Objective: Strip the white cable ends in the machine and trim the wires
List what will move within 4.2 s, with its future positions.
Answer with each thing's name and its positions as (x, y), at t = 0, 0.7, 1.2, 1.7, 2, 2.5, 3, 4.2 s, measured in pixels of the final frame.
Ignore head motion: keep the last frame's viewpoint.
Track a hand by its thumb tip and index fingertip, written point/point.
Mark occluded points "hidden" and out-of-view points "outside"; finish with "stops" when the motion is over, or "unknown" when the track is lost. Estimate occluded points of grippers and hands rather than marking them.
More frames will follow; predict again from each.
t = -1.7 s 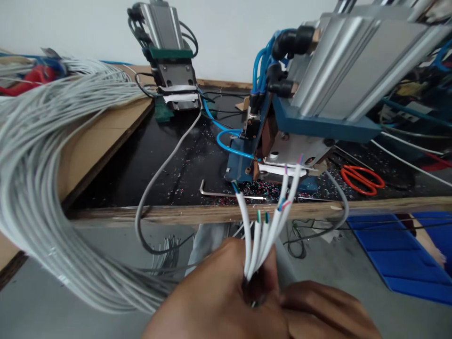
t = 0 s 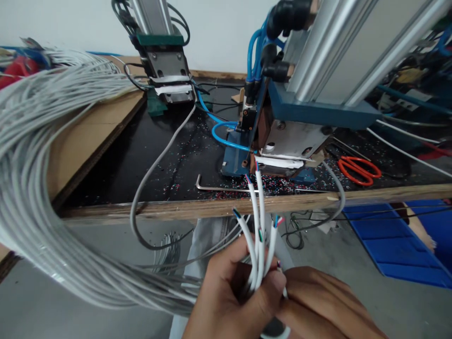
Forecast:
bundle of white cables: (260, 252) hidden hidden hidden hidden (205, 284) (219, 279) (218, 282)
red-handled scissors: (357, 168) (359, 164) (397, 170) hidden hidden hidden hidden outside

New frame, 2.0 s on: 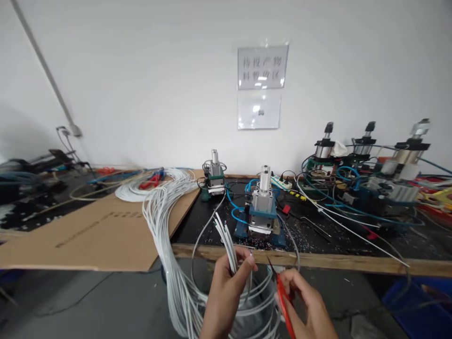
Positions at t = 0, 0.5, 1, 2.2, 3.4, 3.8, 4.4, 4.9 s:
bundle of white cables: (230, 254) (230, 262) (234, 266) (233, 267) (233, 270) (235, 272) (241, 271) (241, 269)
red-handled scissors: (282, 294) (258, 280) (253, 281) (256, 281) (263, 282) (264, 280) (266, 278) (260, 281)
left hand: (256, 253)/(251, 267) (254, 259)/(252, 264) (261, 272)/(253, 271) (259, 270)/(256, 272) (263, 280)/(261, 281) (260, 279)/(256, 288) (259, 275)/(256, 283) (256, 272)/(262, 279)
right hand: (277, 284)/(279, 297) (262, 286)/(268, 292) (261, 296)/(267, 297) (263, 298)/(268, 297) (269, 295)/(274, 294) unknown

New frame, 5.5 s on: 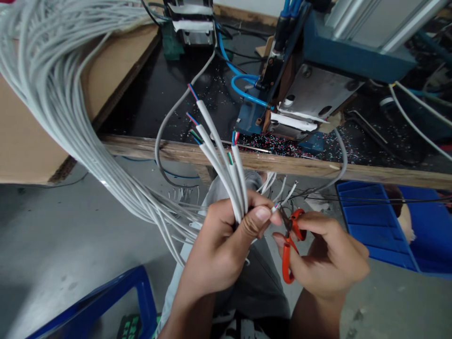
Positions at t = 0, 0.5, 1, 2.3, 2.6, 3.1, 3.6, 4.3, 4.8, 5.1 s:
bundle of white cables: (235, 193) (239, 194) (240, 194) (241, 195) (240, 196) (240, 197) (232, 191) (202, 194) (178, 188) (205, 193)
red-handled scissors: (291, 238) (295, 236) (297, 234) (296, 232) (295, 232) (295, 236) (293, 236) (290, 236) (286, 239) (314, 240)
left hand: (274, 205)/(294, 230) (274, 210)/(286, 231) (275, 205)/(284, 228) (283, 206)/(276, 227) (283, 208)/(275, 225) (284, 210)/(286, 230) (265, 200)/(263, 221) (248, 198)/(256, 222) (216, 202)/(197, 229) (254, 206)/(256, 229)
right hand: (273, 226)/(292, 231) (286, 223)/(297, 229) (286, 223)/(298, 228) (288, 221)/(297, 227) (286, 220)/(297, 228) (284, 222)/(294, 229) unknown

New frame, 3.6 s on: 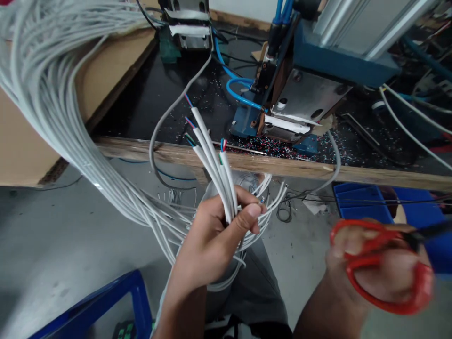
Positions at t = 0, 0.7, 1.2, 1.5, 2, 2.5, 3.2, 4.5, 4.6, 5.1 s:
bundle of white cables: (226, 193) (194, 196) (170, 190) (198, 195) (257, 198) (238, 194) (260, 191) (240, 195) (239, 197) (235, 197)
red-handled scissors: (288, 238) (285, 238) (282, 240) (308, 242) (382, 146) (354, 146) stops
left hand: (258, 202)/(257, 223) (241, 199)/(248, 224) (207, 204)/(189, 231) (246, 208)/(248, 231) (279, 217)/(271, 218) (267, 207)/(264, 217) (271, 200)/(267, 227) (258, 216)/(265, 222) (257, 220)/(263, 225) (257, 214)/(254, 227)

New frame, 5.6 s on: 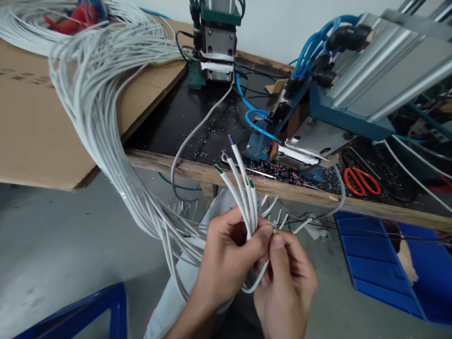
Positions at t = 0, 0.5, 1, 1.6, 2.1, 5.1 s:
bundle of white cables: (250, 215) (254, 215) (259, 218) (257, 233) (259, 253) (232, 192)
left hand: (275, 225)/(272, 241) (278, 227)/(273, 237) (280, 234)/(275, 245) (293, 251)/(273, 262) unknown
right hand: (275, 236)/(258, 240) (278, 235)/(263, 242) (274, 246)/(259, 251) (287, 264)/(258, 264) (296, 311)/(249, 287) (312, 168)/(303, 161)

